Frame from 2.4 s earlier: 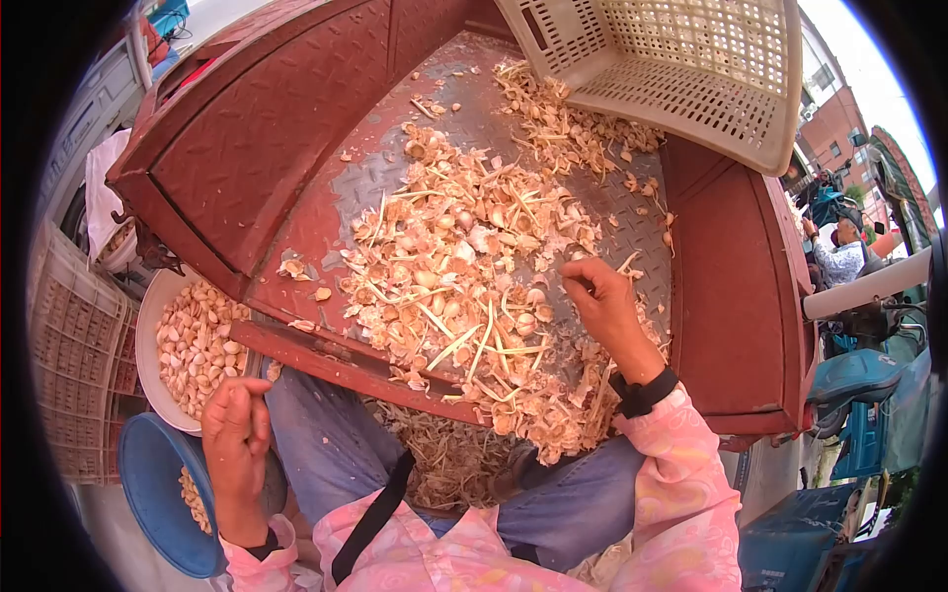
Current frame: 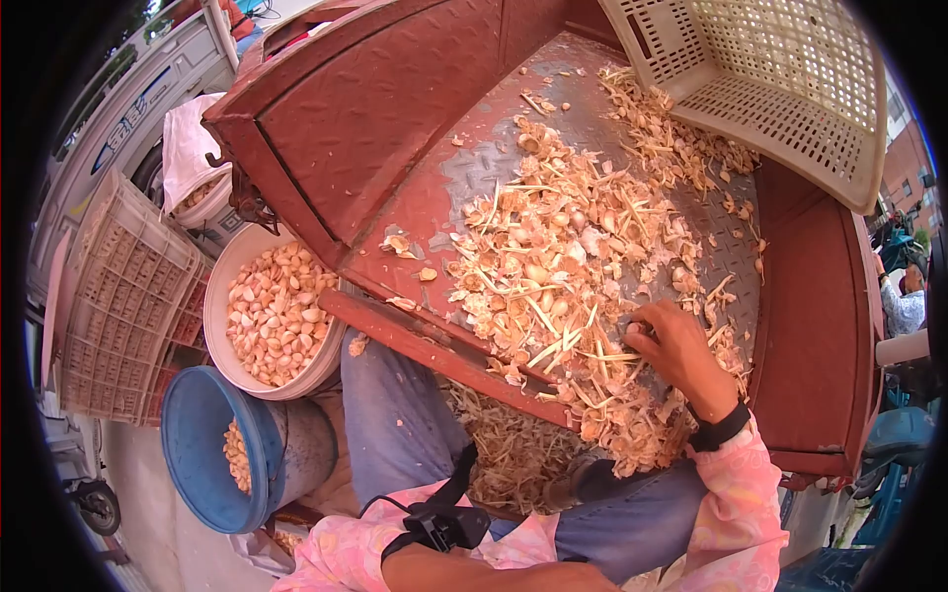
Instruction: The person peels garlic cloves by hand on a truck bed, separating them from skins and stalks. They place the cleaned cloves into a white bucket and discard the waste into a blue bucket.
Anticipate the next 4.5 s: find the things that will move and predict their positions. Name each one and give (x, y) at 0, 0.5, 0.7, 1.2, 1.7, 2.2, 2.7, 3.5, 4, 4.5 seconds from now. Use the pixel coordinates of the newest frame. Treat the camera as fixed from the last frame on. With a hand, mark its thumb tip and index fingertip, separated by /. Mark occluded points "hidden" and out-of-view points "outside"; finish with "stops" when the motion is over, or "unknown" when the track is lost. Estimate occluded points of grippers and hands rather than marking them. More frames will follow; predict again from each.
garlic clove: hidden (595, 342) (598, 349) (611, 352) (608, 351) (608, 350) (606, 347) (592, 375) (582, 393) hidden
left hand: outside (451, 334)/(444, 294) (596, 366)/(594, 335) (610, 366)/(606, 344) (609, 355)/(602, 345) (606, 358)/(600, 345) (593, 349)/(595, 343) (590, 339)/(597, 336) (582, 358)/(598, 367) (248, 285)/(260, 277)
right hand: (635, 337)/(640, 322) (597, 354)/(595, 326) (602, 362)/(612, 338) (614, 366)/(629, 339) (614, 363)/(625, 337) (610, 361)/(613, 349) (613, 359)/(617, 350) (604, 354)/(616, 341) (615, 351)/(613, 335) (639, 293)/(641, 290)

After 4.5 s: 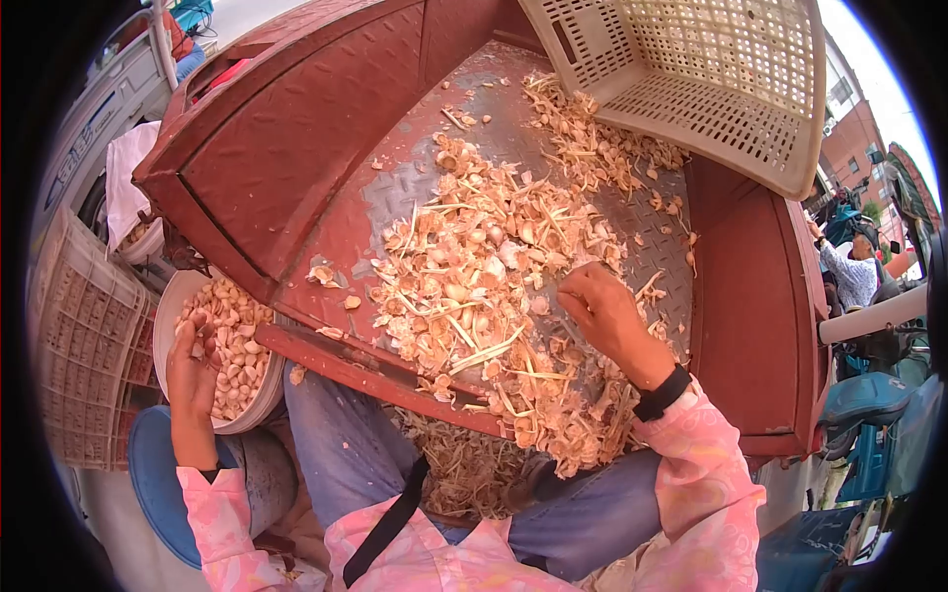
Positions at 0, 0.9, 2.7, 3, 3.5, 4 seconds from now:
left hand: (190, 324)/(201, 315) (484, 334)/(487, 315) unknown
right hand: (559, 302)/(562, 298) (539, 295)/(541, 290) unknown

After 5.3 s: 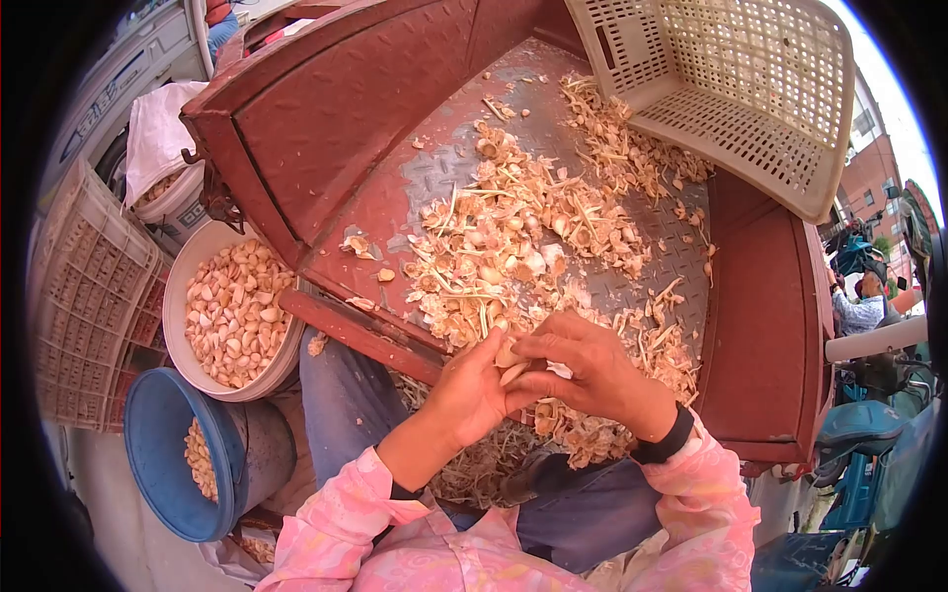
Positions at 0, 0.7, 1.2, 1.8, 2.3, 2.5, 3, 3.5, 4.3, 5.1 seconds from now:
papery garlic husk: hidden (590, 294) (594, 313) hidden hidden hidden hidden hidden hidden hidden
garlic clove: hidden hidden hidden (520, 327) (525, 366) hidden hidden hidden hidden hidden
left hand: (490, 329)/(523, 332) (285, 295)/(293, 276) (537, 326)/(543, 319) (514, 315)/(521, 294) (523, 337)/(546, 337) (495, 331)/(520, 332) (191, 306)/(200, 294) (171, 425)/(169, 418) (509, 311)/(510, 301) (524, 329)/(532, 325)
right hand: (536, 357)/(531, 334) (579, 301)/(577, 304) (598, 320)/(604, 312) (570, 310)/(566, 297) (550, 345)/(544, 329) (545, 334)/(539, 324) (541, 297)/(541, 281) (378, 264)/(373, 238) (552, 328)/(553, 310) (551, 340)/(548, 324)

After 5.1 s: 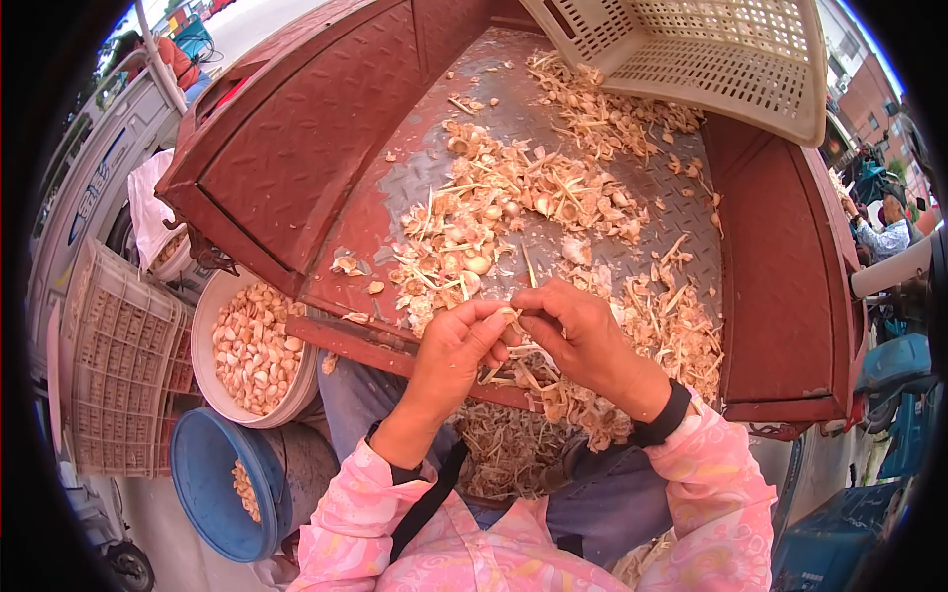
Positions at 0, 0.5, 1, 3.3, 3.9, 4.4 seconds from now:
garlic clove: (508, 315) (509, 334) (419, 372) hidden hidden hidden
left hand: (501, 316)/(513, 310) (508, 337)/(518, 337) (414, 386)/(402, 361) unknown
right hand: (530, 323)/(523, 306) (527, 345)/(533, 337) (541, 313)/(547, 303) unknown

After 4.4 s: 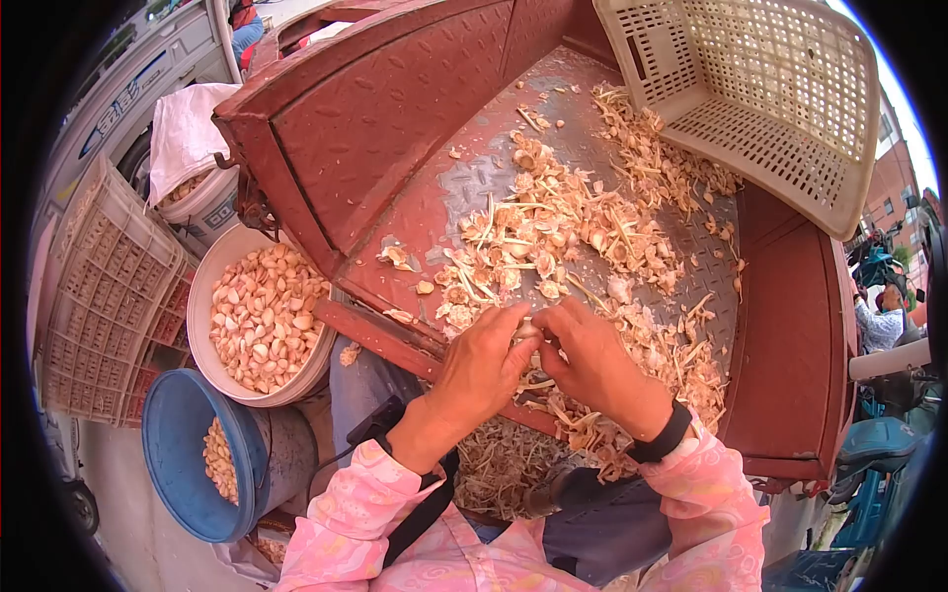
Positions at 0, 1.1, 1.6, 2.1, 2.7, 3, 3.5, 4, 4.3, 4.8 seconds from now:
garlic clove: (526, 329) (566, 352) hidden hidden hidden hidden hidden hidden hidden hidden
garlic clove: hidden hidden hidden hidden hidden hidden (568, 339) (554, 347) (555, 345) (547, 360)
left hand: (530, 339)/(522, 312) (560, 348)/(566, 357) unknown
right hand: (550, 343)/(544, 323) (569, 366)/(582, 366) unknown

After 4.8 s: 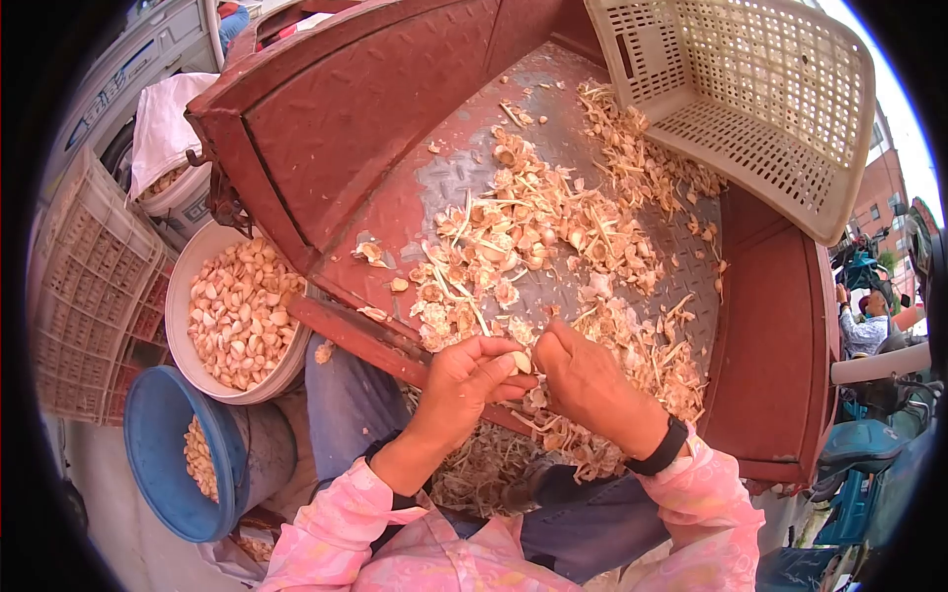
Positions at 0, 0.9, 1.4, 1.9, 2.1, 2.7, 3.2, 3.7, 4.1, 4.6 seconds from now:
garlic clove: hidden hidden hidden hidden (581, 310) (544, 372) (534, 371) hidden hidden hidden
garlic clove: hidden hidden hidden hidden hidden hidden hidden hidden (528, 277) (557, 303)
left hand: (508, 357)/(518, 349) (250, 388)/(249, 363) (543, 355)/(551, 355) (539, 266)/(544, 251) (537, 276)/(541, 262) (540, 351)/(552, 356) (528, 350)/(538, 348) (182, 419)/(180, 407) (271, 334)/(274, 317) (499, 305)/(508, 286)
right hand: (549, 367)/(551, 347) (562, 280)/(556, 270) (568, 367)/(568, 363) (578, 297)/(579, 286) (588, 316)/(593, 305) (560, 372)/(562, 363) (549, 372)/(556, 364) (525, 270)/(521, 255) (530, 280)/(529, 262) (557, 309)/(560, 293)

